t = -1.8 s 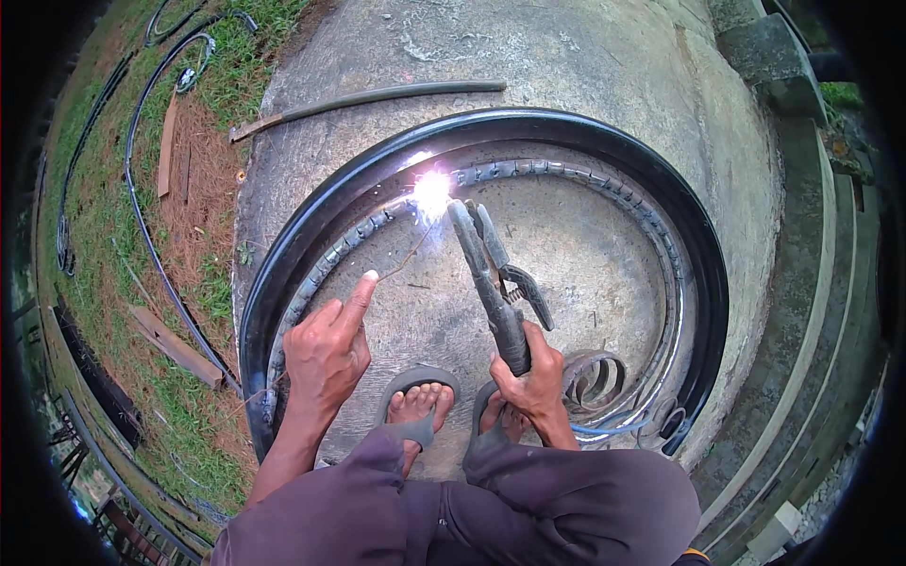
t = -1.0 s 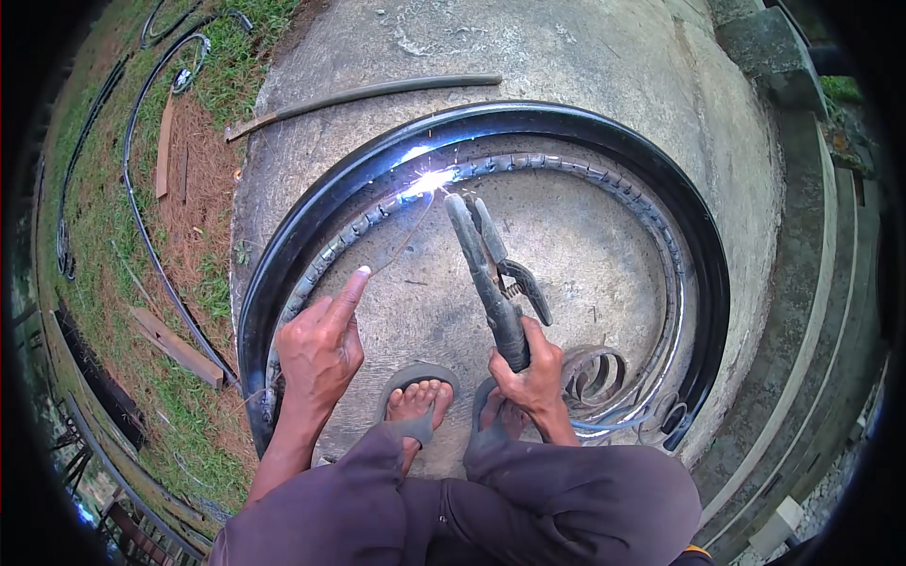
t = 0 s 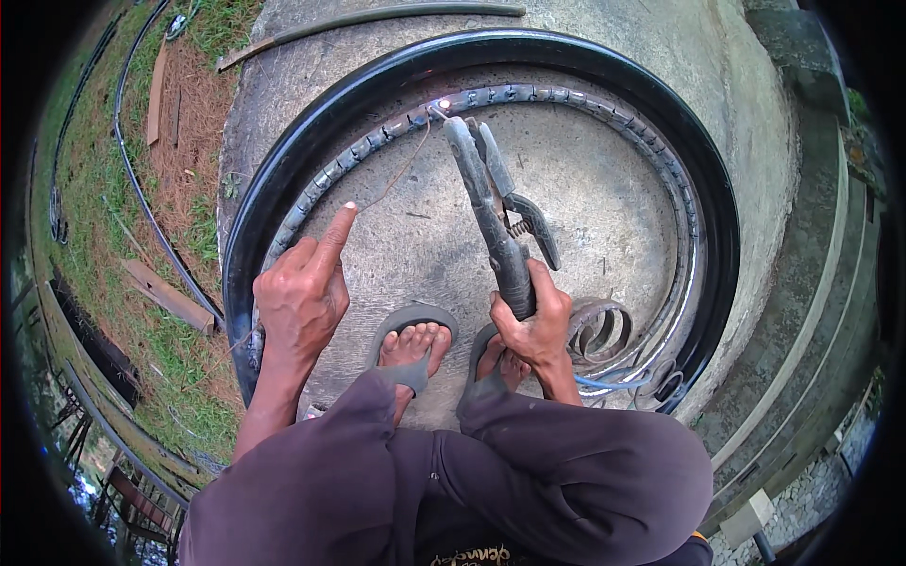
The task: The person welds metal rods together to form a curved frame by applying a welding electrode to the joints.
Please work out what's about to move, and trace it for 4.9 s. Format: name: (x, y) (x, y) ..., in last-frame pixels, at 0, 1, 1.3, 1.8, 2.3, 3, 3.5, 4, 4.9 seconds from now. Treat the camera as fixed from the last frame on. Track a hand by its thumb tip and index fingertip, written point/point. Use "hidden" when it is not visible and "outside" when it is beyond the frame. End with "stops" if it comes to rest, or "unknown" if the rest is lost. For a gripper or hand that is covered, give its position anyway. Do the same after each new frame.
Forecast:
grey welding electrode holder: (494, 219) (497, 225) (488, 219) (481, 220) (477, 222) (481, 223) (466, 224) (461, 227) (474, 219)
thin bent filler wire: (355, 209) (350, 218) (342, 223) (344, 218) (344, 221) (327, 233) (324, 235) (324, 235) (327, 226)
left hand: (326, 255)/(356, 202) (326, 259)/(343, 202) (318, 269)/(332, 214) (321, 264)/(333, 211) (326, 259)/(346, 213) (306, 267)/(325, 226) (304, 279)/(314, 229) (305, 280)/(312, 227) (312, 274)/(319, 225)
right hand: (498, 292)/(516, 262) (493, 292)/(516, 259) (492, 292)/(511, 261) (487, 290)/(507, 255) (488, 293)/(506, 258) (487, 296)/(508, 259) (481, 298)/(498, 259) stops

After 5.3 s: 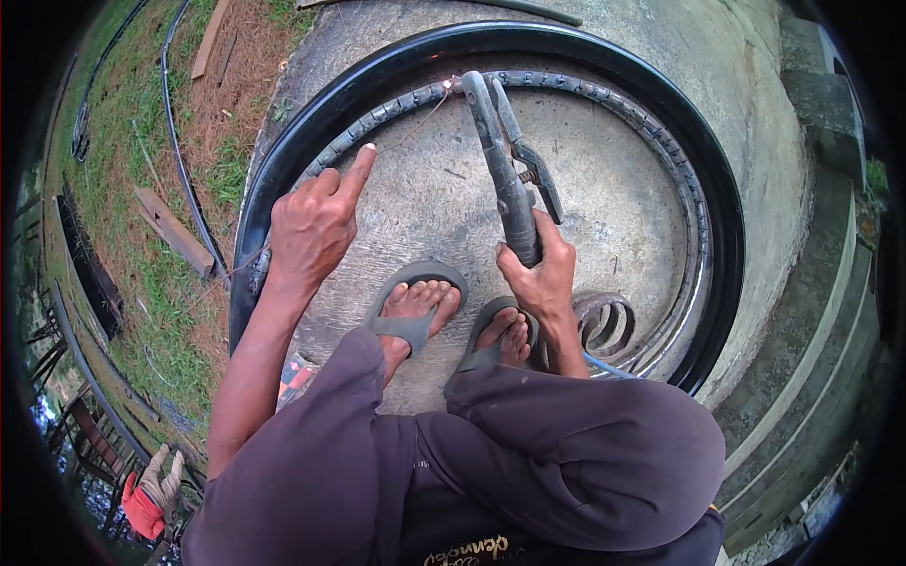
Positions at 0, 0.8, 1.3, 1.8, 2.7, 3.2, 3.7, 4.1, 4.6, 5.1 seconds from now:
grey welding electrode holder: (505, 168) (509, 173) (500, 174) (495, 173) (495, 178) (559, 147) (498, 181) (497, 177) (499, 179) (488, 178)
thin bent filler wire: (372, 149) (379, 153) (355, 163) (364, 158) (365, 159) (365, 149) (366, 159) stops
left hand: (344, 190)/(376, 146) (347, 187)/(368, 152) (327, 208)/(351, 160) (339, 198)/(364, 154) (342, 205)/(362, 155) (341, 188)/(361, 148) (344, 201)/(364, 155) stops
right hand: (505, 245)/(522, 213) (502, 250)/(517, 220) (498, 252)/(513, 219) (499, 249)/(513, 217) (493, 250)/(512, 217) (541, 248)/(556, 217) (492, 254)/(508, 224) (492, 249)/(505, 225) (493, 253)/(506, 228) (488, 254)/(500, 232)

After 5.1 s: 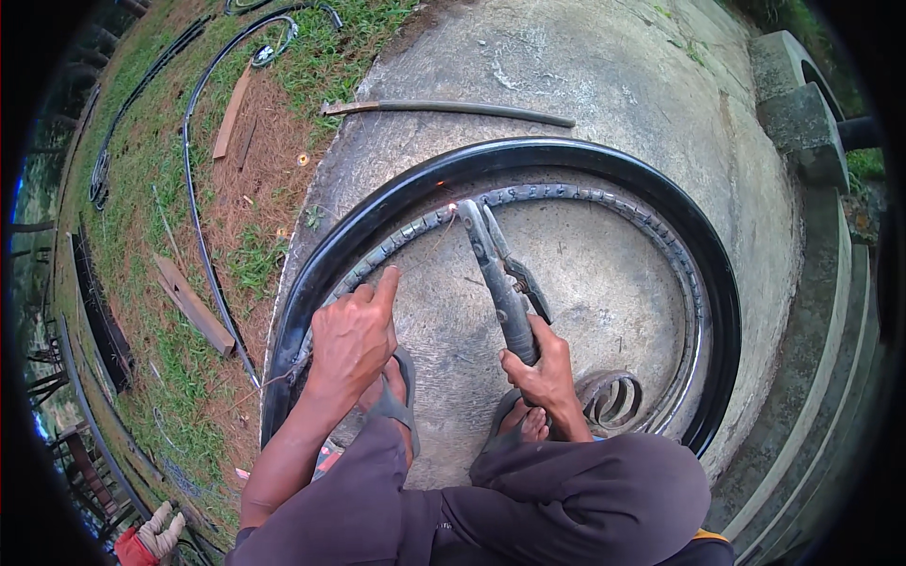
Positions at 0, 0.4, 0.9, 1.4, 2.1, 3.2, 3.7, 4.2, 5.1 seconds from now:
grey welding electrode holder: (501, 283) (502, 283) (506, 277) (498, 283) (496, 281) (490, 280) (489, 284) (491, 281) (481, 286)
thin bent filler wire: (392, 272) (391, 272) (391, 273) (389, 275) (373, 285) (378, 278) (376, 285) (369, 288) (369, 289)
left hand: (380, 309)/(390, 269) (379, 307)/(391, 270) (377, 304)/(390, 269) (373, 313)/(387, 273) (357, 327)/(368, 281) (365, 318)/(375, 276) (364, 332)/(370, 280) (353, 327)/(367, 287) (360, 331)/(364, 288)

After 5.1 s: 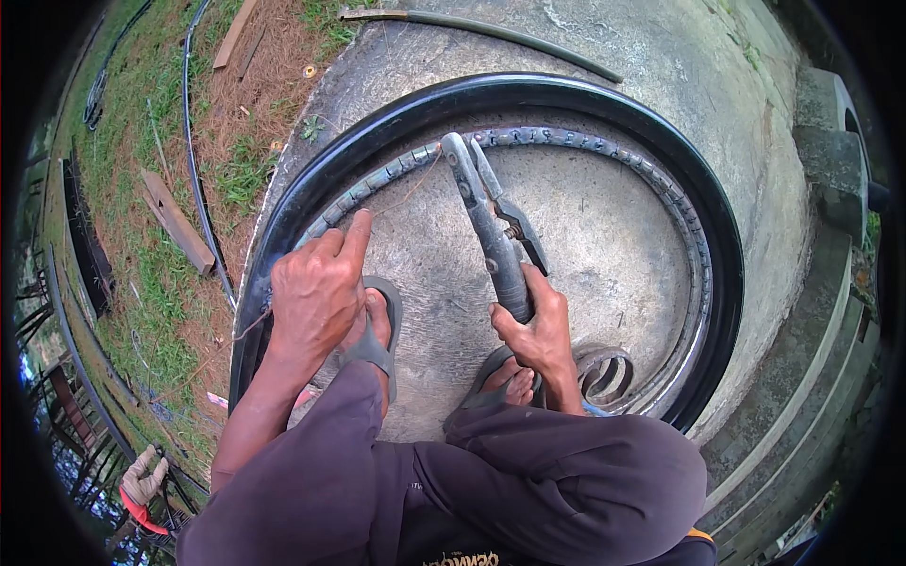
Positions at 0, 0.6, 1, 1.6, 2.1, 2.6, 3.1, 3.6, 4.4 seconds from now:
grey welding electrode holder: (493, 229) (490, 231) (508, 216) (494, 226) (492, 230) (496, 228) (491, 230) (502, 226) (493, 227)
right hand: (496, 305)/(510, 276) (499, 297)/(509, 266) (499, 295)/(524, 255) (494, 303)/(507, 269) (487, 308)/(504, 274) stops

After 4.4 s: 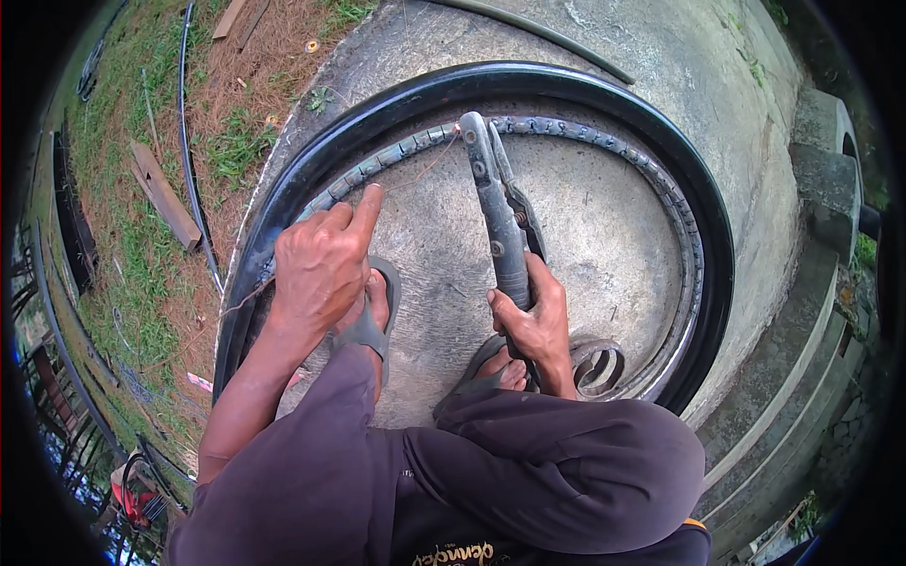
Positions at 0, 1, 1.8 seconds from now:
grey welding electrode holder: (500, 212) (492, 218) (503, 256)
thin bent filler wire: (377, 191) (379, 199) (311, 224)
left hand: (354, 237)/(371, 185) (360, 251)/(375, 195) (270, 248)/(293, 222)
right hand: (493, 290)/(504, 266) (494, 296)/(508, 253) (512, 336)/(512, 298)

